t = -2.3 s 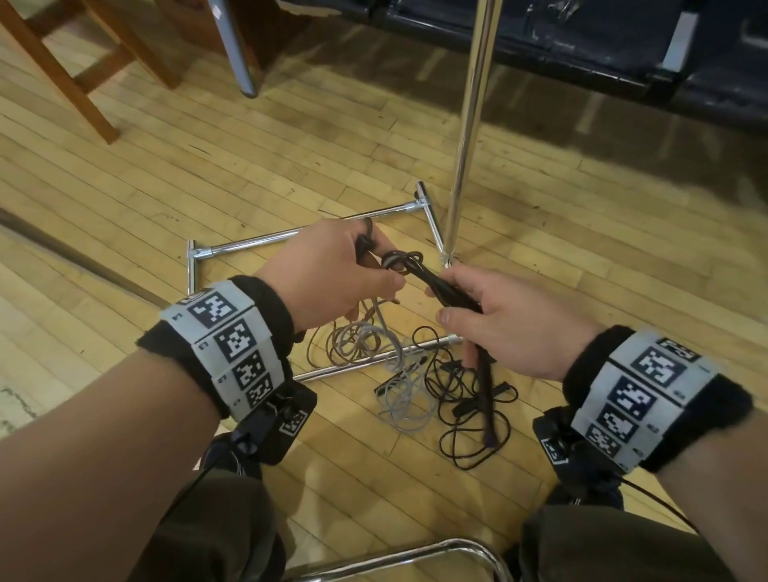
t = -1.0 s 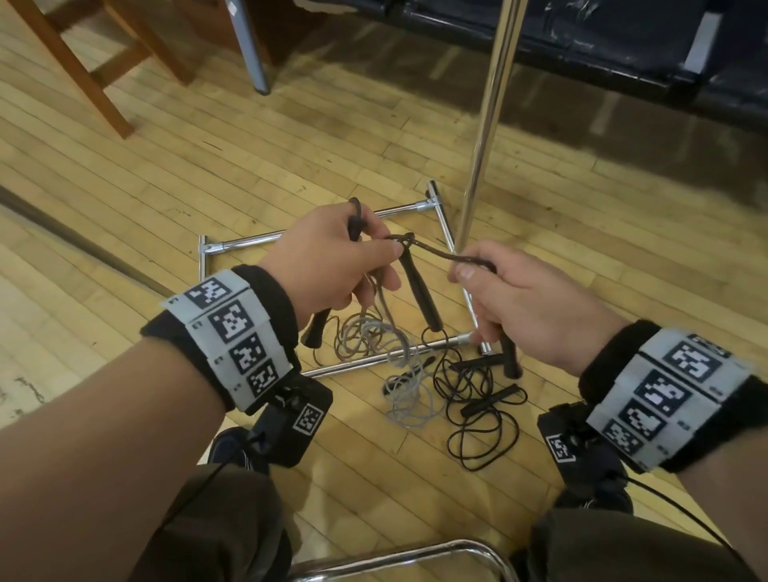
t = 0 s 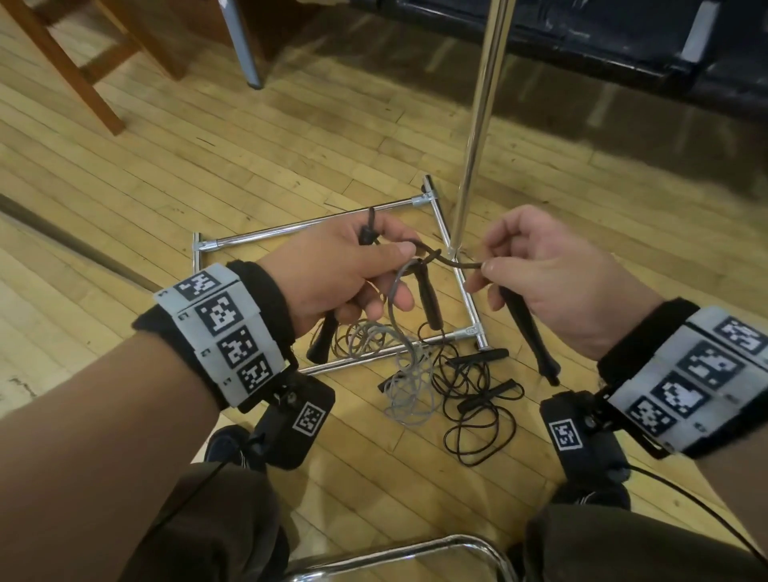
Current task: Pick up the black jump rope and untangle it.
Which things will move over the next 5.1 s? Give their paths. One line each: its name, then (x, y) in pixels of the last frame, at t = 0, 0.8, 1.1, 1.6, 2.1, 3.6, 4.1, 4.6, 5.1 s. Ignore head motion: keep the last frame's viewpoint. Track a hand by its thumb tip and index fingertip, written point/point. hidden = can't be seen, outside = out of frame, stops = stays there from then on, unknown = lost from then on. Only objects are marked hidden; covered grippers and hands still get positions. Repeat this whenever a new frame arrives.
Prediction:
black-handled jump rope with dark brown cord: (434, 256) (423, 254) (420, 262) (370, 232) (432, 273) (418, 278) (413, 236) (425, 216) (427, 213)
jump rope with light gray cord: (410, 374) (412, 377) (412, 378) (416, 374) (382, 401) stops
left hand: (408, 248)/(410, 246) (421, 282)/(421, 259) (417, 299)/(418, 269) (424, 239)/(436, 205) (415, 259)/(432, 244) (451, 298)/(418, 303) (412, 216)/(399, 227) (404, 262)/(405, 199) (389, 248)/(397, 249)
right hand: (491, 268)/(481, 250) (462, 286)/(438, 266) (460, 288)/(438, 270) (457, 305)/(440, 294) (485, 272)/(464, 260) (443, 279)/(438, 319) (486, 289)/(464, 264) (490, 205)/(468, 227) (652, 118)/(587, 185)

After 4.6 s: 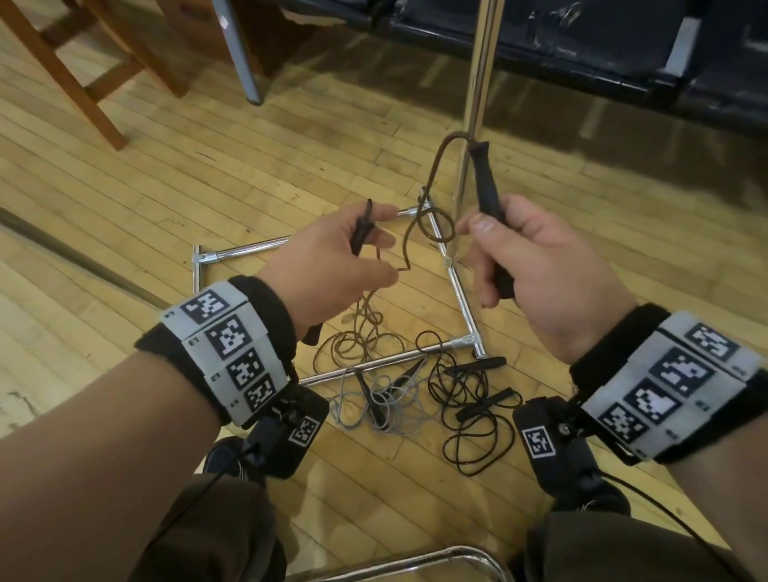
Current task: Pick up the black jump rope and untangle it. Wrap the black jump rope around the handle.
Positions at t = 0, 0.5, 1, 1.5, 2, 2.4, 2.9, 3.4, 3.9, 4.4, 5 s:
black-handled jump rope with dark brown cord: (418, 228) (419, 225) (408, 282) (410, 266) (363, 248) (309, 221) (367, 203) (396, 203) (405, 297) (406, 334) (412, 334)
left hand: (398, 272)/(399, 212) (384, 258)/(391, 260) (434, 242)/(435, 251) (415, 296)/(445, 276) (371, 275)/(388, 251) (333, 203)/(331, 182) (362, 158)/(352, 127) (390, 162)/(364, 117) (403, 308)/(378, 280) (409, 362)/(402, 323) (411, 360)/(407, 329)
right hand: (478, 217)/(458, 238) (628, 134)/(569, 197) (422, 265)/(416, 274) (453, 276)/(421, 219) (402, 259)/(412, 281) (363, 282)/(360, 304) (400, 240)/(375, 305) (419, 213)/(404, 257) (422, 288)/(423, 312) (403, 311)/(424, 338) (409, 316)/(419, 341)

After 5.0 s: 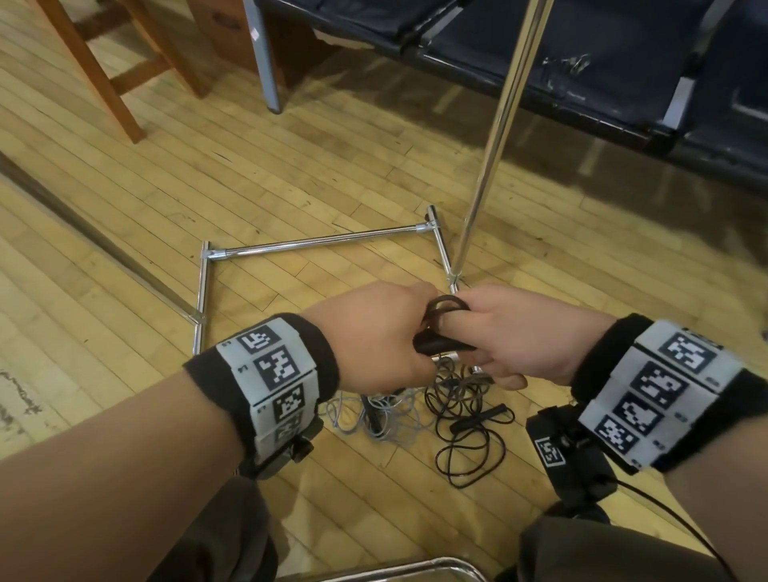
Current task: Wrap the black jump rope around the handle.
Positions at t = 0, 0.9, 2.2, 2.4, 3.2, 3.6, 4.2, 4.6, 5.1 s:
black-handled jump rope with dark brown cord: (436, 336) (431, 279) (446, 374) (460, 345) (391, 277) (453, 336) (384, 246) (446, 356) (434, 256)
left hand: (432, 359)/(432, 330) (437, 305)/(425, 303) (436, 391)/(424, 390) (460, 371)/(440, 366) (381, 288)/(376, 293) (446, 354)/(429, 354) (385, 268)/(379, 278) (429, 364)/(407, 371) (428, 287)/(421, 301)
right hand: (434, 319)/(441, 343) (443, 287)/(440, 308) (440, 355)/(433, 321) (452, 309)/(453, 308) (407, 323)/(433, 346) (461, 301)/(460, 311) (412, 320)/(418, 345) (430, 326)/(442, 335) (444, 282)/(434, 315)

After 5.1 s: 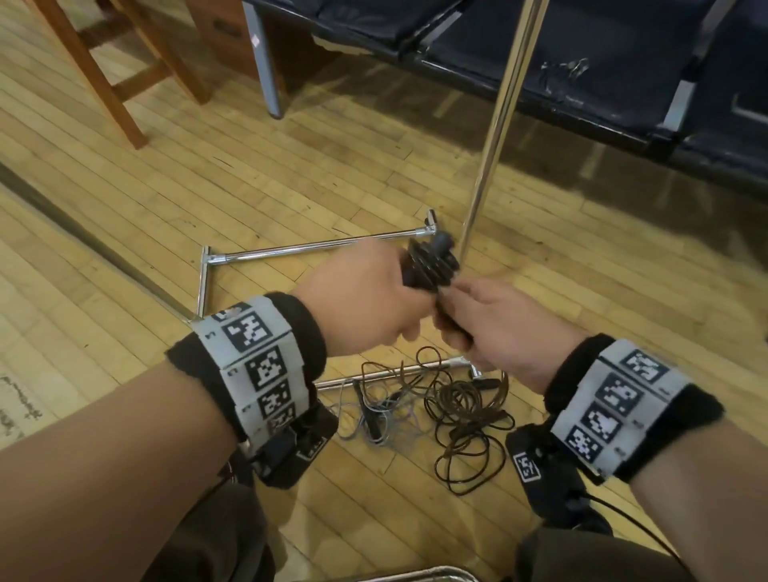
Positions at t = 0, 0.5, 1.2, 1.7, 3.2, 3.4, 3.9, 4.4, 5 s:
black-handled jump rope with dark brown cord: (428, 264) (415, 363) (428, 348) (466, 388) (467, 371) (463, 304) (394, 310) (476, 371) (398, 259)
left hand: (422, 295)/(415, 309) (393, 372)/(379, 383) (422, 368)/(396, 358) (446, 419)/(419, 408) (445, 403)/(427, 394) (461, 347)/(438, 342) (372, 328)/(366, 333) (455, 404)/(438, 398) (390, 301)/(384, 308)
right hand: (439, 290)/(428, 323) (398, 376)/(426, 362) (421, 328)/(421, 337) (457, 374)/(477, 350) (473, 331)/(464, 329) (462, 318)/(452, 319) (391, 359)/(417, 379) (442, 308)/(459, 323) (414, 312)/(420, 339)

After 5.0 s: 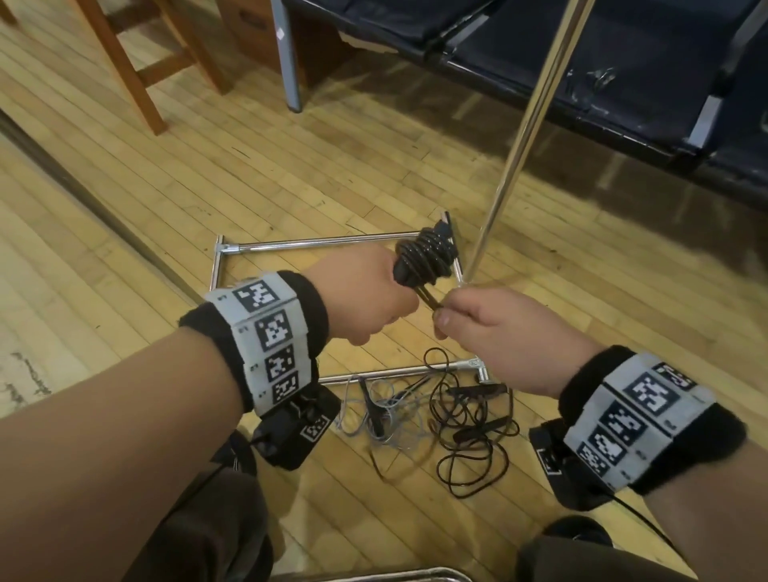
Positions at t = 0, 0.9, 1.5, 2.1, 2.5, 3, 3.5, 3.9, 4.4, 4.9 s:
black-handled jump rope with dark brown cord: (422, 258) (497, 379) (449, 262) (462, 376) (506, 380) (431, 284) (448, 378) (475, 371) (459, 328) (465, 302)
left hand: (411, 300)/(406, 306) (468, 401)/(446, 401) (432, 298)/(418, 308) (426, 376)/(408, 379) (474, 406)/(450, 401) (413, 322)/(400, 327) (416, 389)/(404, 392) (436, 392)/(428, 387) (427, 315)/(426, 306) (446, 284)/(432, 272)
right hand: (436, 312)/(440, 339) (470, 321)/(477, 322) (458, 291)/(454, 327) (437, 357)/(461, 353) (476, 324)/(474, 327) (431, 335)/(439, 361) (433, 367)/(454, 369) (462, 318)/(462, 338) (460, 275)/(441, 331) (476, 259)/(453, 295)

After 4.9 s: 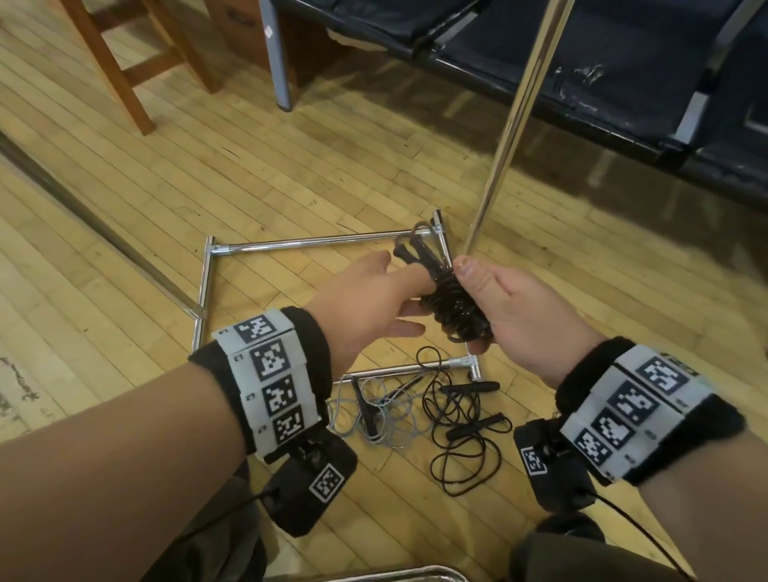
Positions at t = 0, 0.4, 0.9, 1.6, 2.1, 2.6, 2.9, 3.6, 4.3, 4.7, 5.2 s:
black-handled jump rope with dark brown cord: (451, 300) (436, 300) (426, 289) (420, 285) (431, 295) (412, 284) (399, 282) (408, 281) (427, 338) (420, 314) (418, 325)
left hand: (432, 282)/(419, 271) (461, 314)/(448, 282) (447, 329)/(441, 299) (432, 308)/(418, 294) (427, 332)/(416, 300) (427, 310)/(408, 305) (419, 292)/(415, 287) (437, 269)/(435, 276) (436, 354)/(413, 363) (443, 325)/(441, 318) (454, 281)/(444, 326)
right hand: (460, 257)/(439, 293) (447, 260)/(421, 294) (438, 274)/(442, 324) (425, 294)/(422, 321) (472, 280)/(457, 305) (452, 293)/(445, 325) (463, 295)/(456, 327) (468, 314)/(462, 342) (429, 334)/(437, 341) (445, 321)/(450, 349) (449, 323)/(448, 346)

